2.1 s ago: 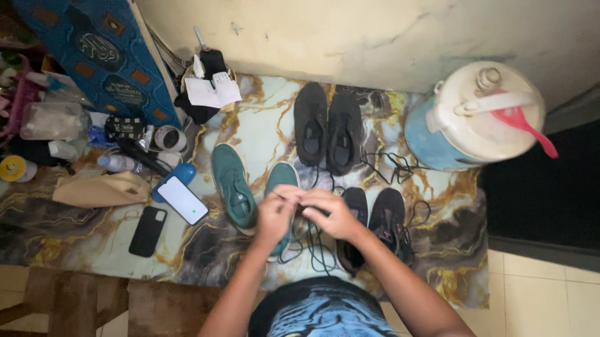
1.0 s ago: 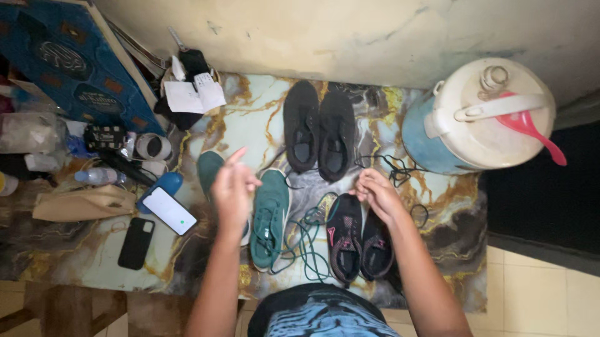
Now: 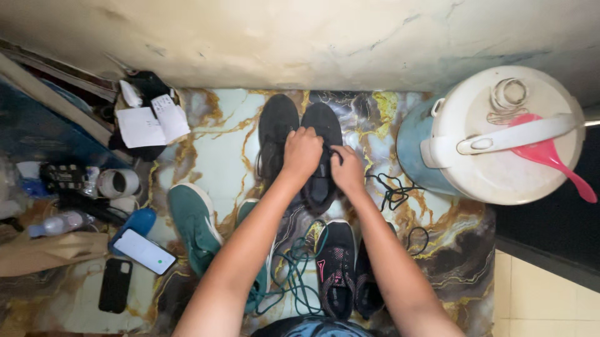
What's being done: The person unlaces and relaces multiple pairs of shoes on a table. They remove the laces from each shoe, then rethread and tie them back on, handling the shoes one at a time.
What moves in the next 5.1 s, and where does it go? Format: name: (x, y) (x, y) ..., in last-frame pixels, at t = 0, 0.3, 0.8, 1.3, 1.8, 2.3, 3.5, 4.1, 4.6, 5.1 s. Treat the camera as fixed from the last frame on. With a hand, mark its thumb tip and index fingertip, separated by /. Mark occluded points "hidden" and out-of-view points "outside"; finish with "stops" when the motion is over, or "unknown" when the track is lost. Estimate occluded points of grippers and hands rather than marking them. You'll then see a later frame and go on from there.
plain black sneaker: (322, 154) (323, 155) (322, 153) (322, 157) (322, 173) (325, 177) (325, 184) (325, 184) (324, 164) (327, 156)
black shoelace: (332, 154) (334, 151) (335, 150) (344, 155) (360, 190) (360, 201) (370, 211) (340, 216) (339, 168) (340, 157)
left hand: (318, 143)/(317, 144) (321, 146)/(322, 148) (324, 148)/(325, 148) (326, 150)/(331, 136) (315, 205)/(307, 192) (313, 202)/(310, 193) (242, 239)/(248, 223) (220, 247)/(217, 231) (309, 169)/(307, 153) (328, 158)/(330, 140)
right hand: (334, 154)/(333, 146) (344, 155)/(336, 147) (344, 153)/(336, 144) (350, 147)/(348, 148) (404, 241)/(408, 242) (403, 248)/(415, 246) (454, 250)/(446, 244) (393, 238)/(385, 225) (339, 171)/(342, 158) (338, 163)/(339, 155)

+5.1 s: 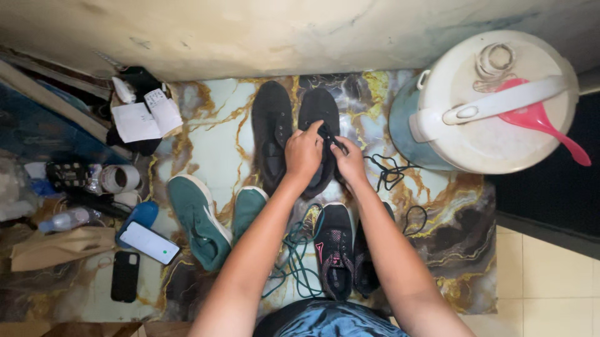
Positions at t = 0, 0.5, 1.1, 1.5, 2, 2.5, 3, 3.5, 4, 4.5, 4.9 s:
plain black sneaker: (320, 140) (319, 141) (319, 142) (317, 146) (318, 147) (326, 145) (330, 179) (319, 162) stops
black shoelace: (333, 140) (333, 142) (332, 142) (339, 155) (351, 182) (355, 185) (350, 186) (342, 160) (340, 176) (334, 199) (330, 197)
left hand: (320, 142)/(321, 124) (321, 138)/(324, 123) (325, 138)/(329, 122) (327, 154)/(328, 141) (330, 159)/(328, 149) (339, 162)/(338, 159) (338, 204)/(338, 199) (349, 175)/(350, 169) (347, 251)/(346, 247) (339, 334)/(339, 329) (295, 252)/(295, 244)
right hand: (331, 148)/(333, 139) (331, 148)/(332, 141) (335, 143)/(334, 139) (341, 144)/(341, 148) (383, 205)/(381, 205) (378, 192)/(376, 189) (346, 157)/(345, 158) (343, 134)/(339, 134) (368, 137)/(362, 140) (358, 194)/(354, 198) (357, 200)/(353, 202)

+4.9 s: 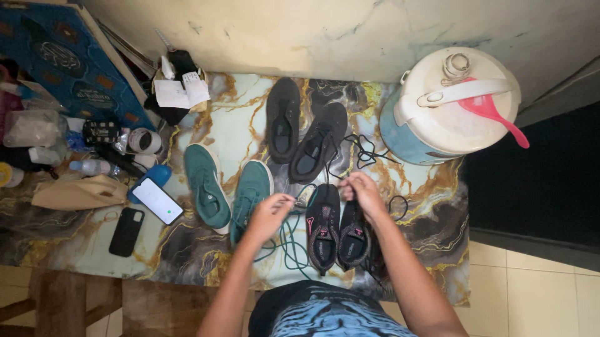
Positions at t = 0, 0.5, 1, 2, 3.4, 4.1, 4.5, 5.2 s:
black shoelace: (327, 168) (326, 146) (321, 141) (311, 146) (257, 161) (334, 144) (330, 150) (319, 138)
left hand: (292, 208)/(293, 204) (313, 146)/(307, 132) (305, 133)/(307, 134) (305, 142)/(306, 141) (184, 155)/(190, 154) (238, 159)/(247, 157) (286, 168)/(286, 164) (308, 139)/(305, 138)
right hand: (351, 178)/(347, 180) (337, 138)/(337, 137) (319, 137)/(320, 134) (311, 144)/(312, 142) (322, 165)/(328, 172) (475, 172)/(475, 165) (386, 172)/(378, 169) (330, 135)/(326, 133)

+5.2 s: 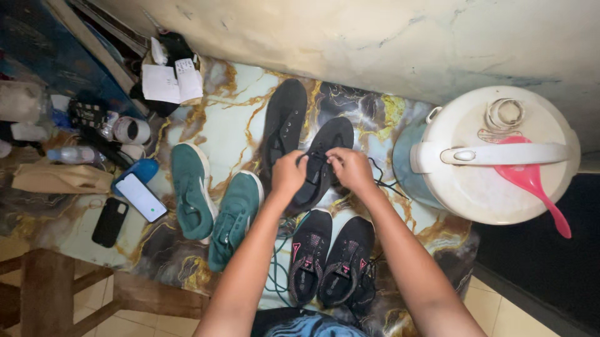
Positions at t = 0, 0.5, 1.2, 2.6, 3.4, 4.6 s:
plain black sneaker: (322, 163) (320, 157) (321, 158) (310, 161) (302, 171) (328, 159)
black shoelace: (319, 157) (308, 152) (307, 153) (255, 194) (276, 179) (324, 161)
left hand: (307, 156)/(304, 153) (300, 152)/(301, 152) (302, 152)/(303, 151) (210, 233)/(212, 231) (256, 212)/(259, 204) (298, 160)/(301, 159)
right hand: (331, 158)/(328, 153) (316, 151)/(313, 145) (308, 157)/(309, 154) (290, 160)/(285, 156) (296, 156)/(293, 150) (328, 172)/(338, 165)

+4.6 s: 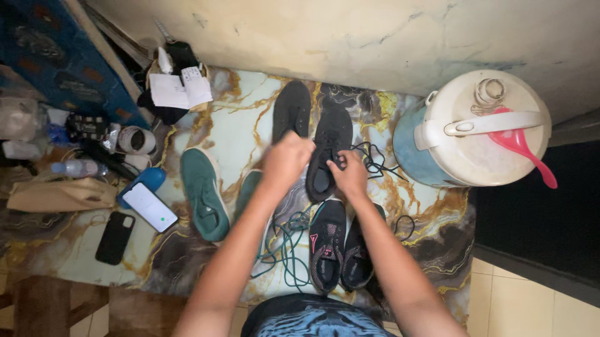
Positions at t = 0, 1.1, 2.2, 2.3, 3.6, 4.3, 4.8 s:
black shoelace: (328, 150) (340, 153) (378, 191) (380, 193) (354, 160) (349, 167) (338, 160)
left hand: (309, 147)/(310, 147) (331, 153)/(338, 144) (309, 178)/(304, 162) (310, 178)/(304, 163) (269, 168)/(275, 178) (226, 175)/(232, 176) (319, 163)/(322, 158)
right hand: (330, 163)/(339, 156) (340, 163)/(341, 155) (426, 234)/(424, 235) (428, 238)/(424, 239) (410, 195)/(406, 188) (422, 218)/(427, 197) (348, 171)/(351, 172)

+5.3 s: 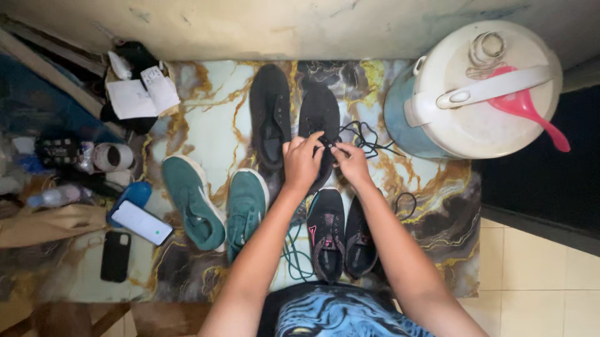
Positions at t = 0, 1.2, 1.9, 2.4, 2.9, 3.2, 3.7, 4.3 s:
black shoelace: (327, 145) (335, 152) (340, 161) (327, 149) (308, 144) (308, 144) (308, 145) (295, 151)
left hand: (322, 150)/(322, 133) (328, 158)/(327, 145) (345, 244)/(351, 228) (309, 159)/(304, 148) (302, 147)/(301, 144) (301, 146)/(300, 143) (302, 145)/(301, 145) (220, 170)/(222, 167)
right hand: (332, 150)/(332, 147) (342, 150)/(339, 149) (411, 215)/(412, 187) (341, 151)/(336, 144) (312, 152)/(315, 151) (312, 155)/(315, 152) (311, 152)/(313, 149) (367, 176)/(372, 163)

